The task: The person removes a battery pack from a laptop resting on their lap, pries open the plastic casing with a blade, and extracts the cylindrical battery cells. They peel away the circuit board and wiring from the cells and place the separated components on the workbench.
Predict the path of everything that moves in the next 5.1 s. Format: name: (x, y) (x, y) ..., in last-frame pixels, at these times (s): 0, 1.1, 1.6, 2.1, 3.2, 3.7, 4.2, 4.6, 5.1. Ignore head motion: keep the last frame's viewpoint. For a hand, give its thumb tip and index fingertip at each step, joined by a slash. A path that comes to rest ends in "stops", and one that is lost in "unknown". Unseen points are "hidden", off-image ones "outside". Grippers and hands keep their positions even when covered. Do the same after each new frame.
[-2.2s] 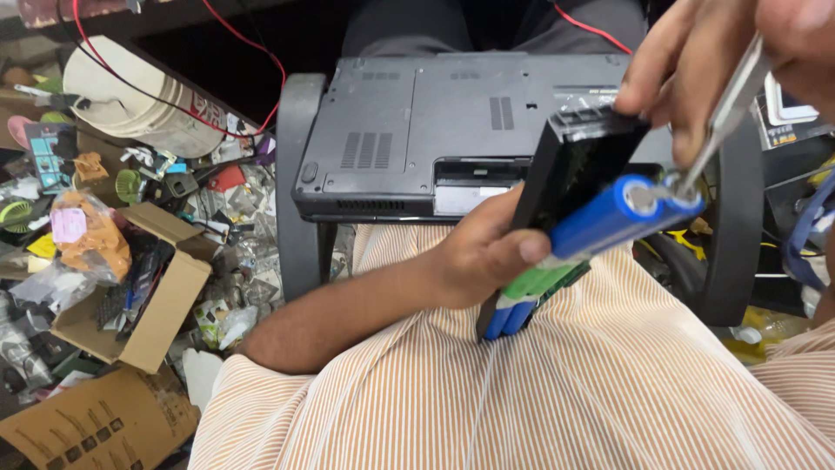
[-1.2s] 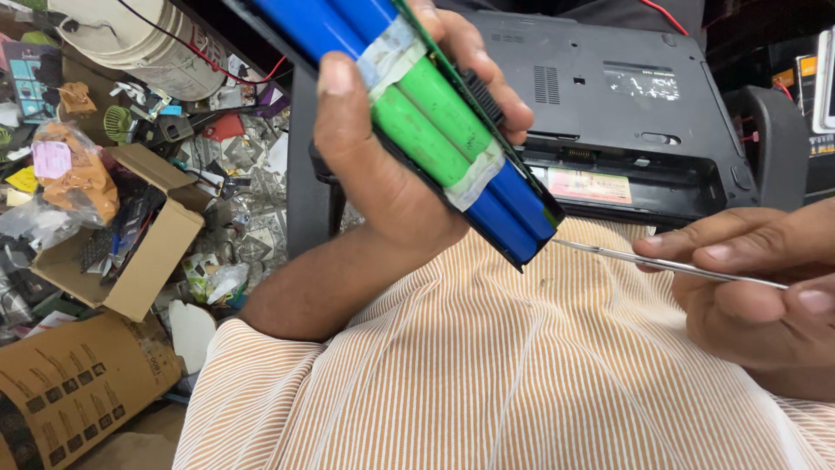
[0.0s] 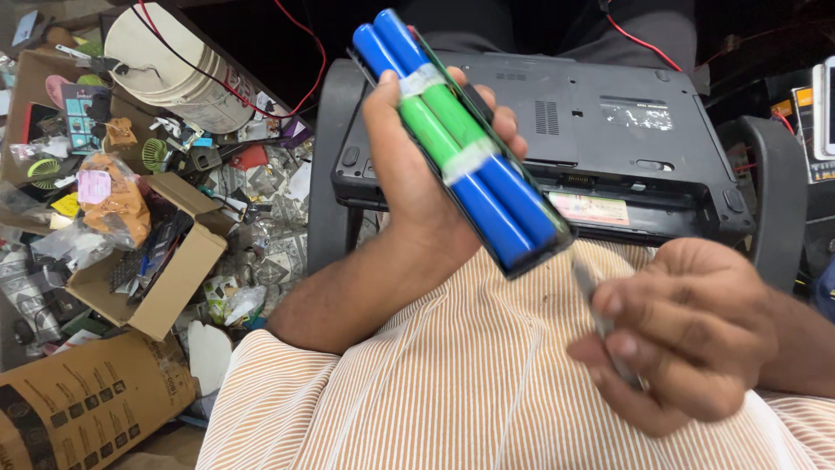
blue and green battery cell pack: (447, 127) (820, 190) (664, 215) (605, 268) (560, 262) (551, 251) stops
black battery casing shell: (480, 131) (646, 180) (574, 121) (429, 138) (371, 107) (437, 97) (455, 98) (490, 135) (456, 138)
black labelled battery cover: hidden hidden hidden hidden hidden hidden hidden (556, 180) (493, 125)
thin metal prying tool: (604, 320) outside (818, 264) (765, 284) (737, 291) hidden hidden hidden hidden
left hand: (389, 73)/(465, 80) (657, 264)/(609, 163) (577, 193)/(557, 143) (312, 44)/(472, 106) (230, 64)/(348, 36) (338, 6)/outside (381, 9)/(516, 40) (454, 40)/(560, 93) (487, 82)/(520, 42)
right hand: (573, 318)/(595, 347) (710, 221)/(772, 109) (780, 223)/(778, 142) (701, 303)/(711, 256) (691, 324)/(666, 259) (614, 12)/outside outside (602, 98)/(564, 77) outside

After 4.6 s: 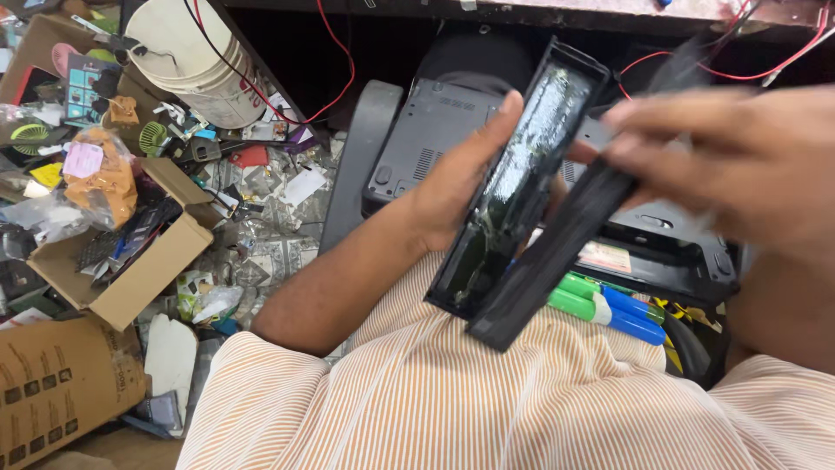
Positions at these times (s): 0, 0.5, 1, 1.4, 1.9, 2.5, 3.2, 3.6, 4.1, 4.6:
black battery casing shell: (518, 179) (485, 176) (496, 163) (542, 165) (567, 162) (570, 174) (592, 137) (594, 145) (603, 147) (611, 145)
black labelled battery cover: (574, 228) (521, 170) (529, 163) (580, 155) (637, 175) (670, 180) (637, 145) (633, 160) (638, 159) (650, 157)
left hand: (501, 91)/(585, 152) (525, 132)/(553, 101) (537, 145)/(535, 110) (595, 177)/(561, 127) (533, 110)/(576, 114) (554, 142)/(559, 78) (613, 221)/(612, 140) (621, 236)/(614, 133) (624, 240)/(614, 118) (625, 241)/(618, 105)
right hand: (624, 163)/(596, 140) (593, 1)/(626, 1) unknown

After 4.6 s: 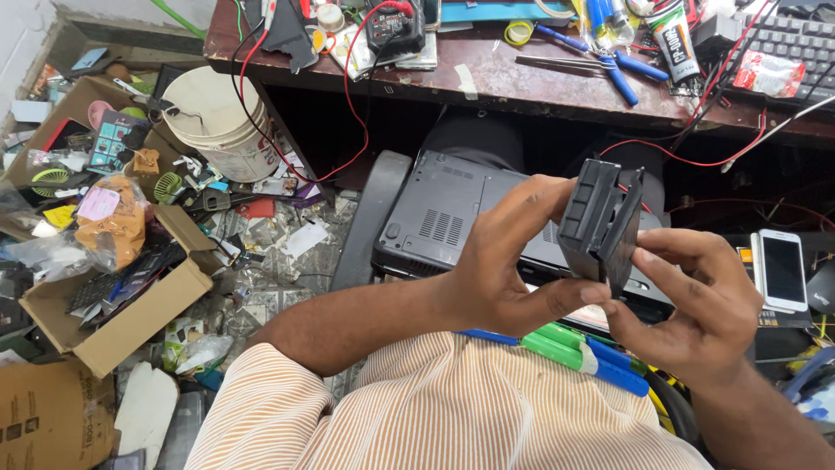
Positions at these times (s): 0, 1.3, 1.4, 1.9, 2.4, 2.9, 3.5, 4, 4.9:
black battery casing shell: (588, 222) (582, 216) (578, 217) (571, 219) (570, 220) (573, 260) (549, 252) (542, 254) (563, 216)
black labelled battery cover: (624, 232) (609, 225) (608, 224) (599, 224) (593, 230) (588, 250) (579, 242) (568, 248) (542, 222)
left hand: (604, 303)/(592, 191) (604, 286)/(587, 181) (599, 282)/(589, 191) (587, 271)/(581, 203) (586, 255)/(579, 179) (567, 211)/(567, 196) (522, 194)/(543, 174) (510, 195)/(525, 181) (502, 166)/(534, 179)
right hand: (603, 291)/(637, 249) (599, 316)/(623, 257) (599, 319)/(621, 258) (596, 323)/(618, 257) (587, 337)/(608, 261) (606, 303)/(604, 253) (600, 401)/(618, 290) (607, 415)/(599, 313) (597, 292)/(594, 279)

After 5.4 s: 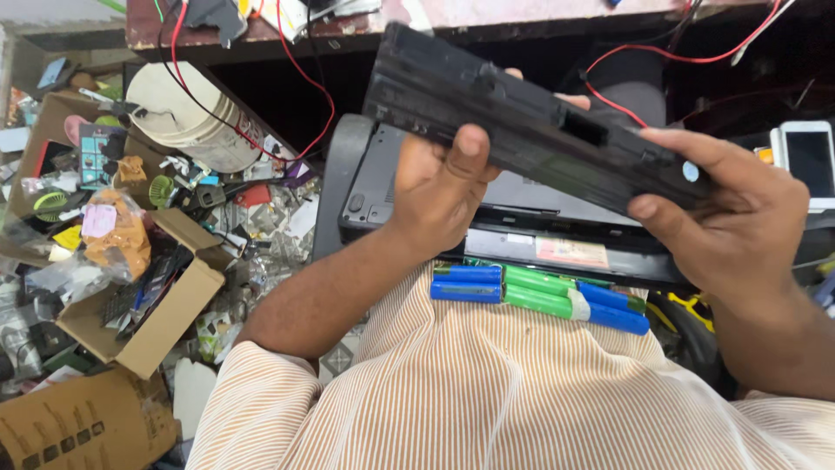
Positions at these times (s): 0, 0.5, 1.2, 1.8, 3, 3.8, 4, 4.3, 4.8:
black battery casing shell: (541, 131) (578, 126) (648, 130) (648, 127) (542, 197) (577, 203) (594, 209) (587, 229) (551, 255)
black labelled battery cover: (535, 154) (579, 147) hidden hidden hidden hidden hidden hidden hidden
left hand: (473, 139)/(505, 90) (471, 186)/(498, 93) (530, 212)/(509, 122) (534, 163)/(523, 109) (578, 225)/(568, 184) (574, 233)/(566, 186) (581, 237)/(581, 192) (538, 215)/(562, 207) (553, 285)/(536, 222)
right hand: (629, 195)/(656, 132) (669, 138)/(679, 95) (749, 138)/(788, 117) (737, 159)/(775, 129) (590, 250)/(624, 197) (620, 265)/(667, 210) (611, 275)/(664, 216) (614, 287)/(655, 239) (584, 242)/(610, 187)

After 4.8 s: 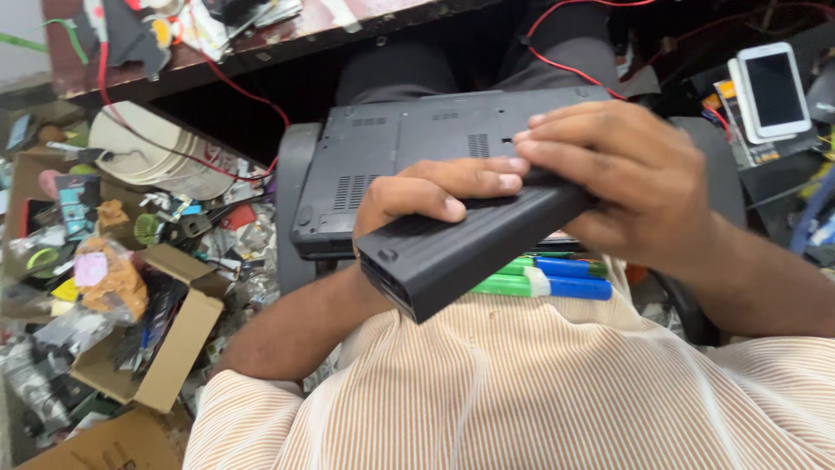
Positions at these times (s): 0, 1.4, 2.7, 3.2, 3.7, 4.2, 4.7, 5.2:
blue and green battery cell pack: (506, 279) (506, 279) (506, 279) (506, 279) (504, 282) (525, 306) (517, 319) (510, 322)
black battery casing shell: (476, 235) (445, 152) (510, 193) (539, 231) (530, 234) stops
black labelled battery cover: hidden (446, 114) (506, 168) (541, 207) (531, 208) stops
left hand: (485, 265)/(456, 204) (370, 158)/(336, 56) (428, 194)/(403, 167) (505, 239)/(498, 176) (473, 325)/(457, 261) (482, 329)/(455, 303) (469, 339)/(460, 326) (469, 336)/(444, 333)
right hand: (524, 213)/(534, 154) (604, 148)/(607, 90) (625, 214)/(602, 145) (618, 234)/(588, 149) (590, 330)/(583, 276) (617, 319)/(601, 275) (588, 331)/(573, 286) (572, 321)/(562, 293)

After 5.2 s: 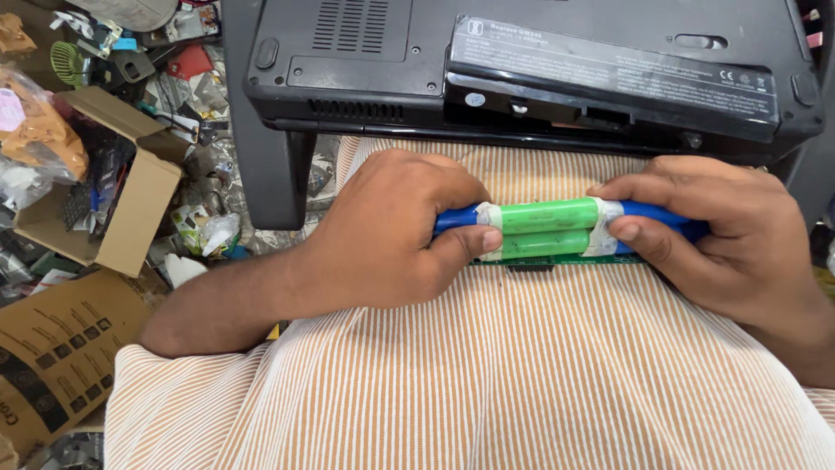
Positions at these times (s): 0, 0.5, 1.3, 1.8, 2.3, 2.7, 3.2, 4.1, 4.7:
blue and green battery cell pack: (548, 230) (572, 244) (536, 263) (536, 260) (537, 238) (550, 243) (553, 269) (536, 245) (511, 252)
left hand: (489, 241)/(455, 233) (516, 263)/(506, 226) (482, 328)/(463, 259) (476, 294)/(461, 257) (478, 258)/(471, 221) (538, 283)/(512, 217) (525, 291)/(517, 245) (526, 279)/(515, 205) (519, 279)/(508, 200)
right hand: (611, 232)/(603, 196) (647, 271)/(650, 205) (623, 326)/(610, 253) (607, 304)/(617, 231) (614, 295)/(614, 228) (605, 301)/(614, 236) (594, 313)/(597, 274) (597, 297)/(586, 290) (638, 311)/(602, 289)

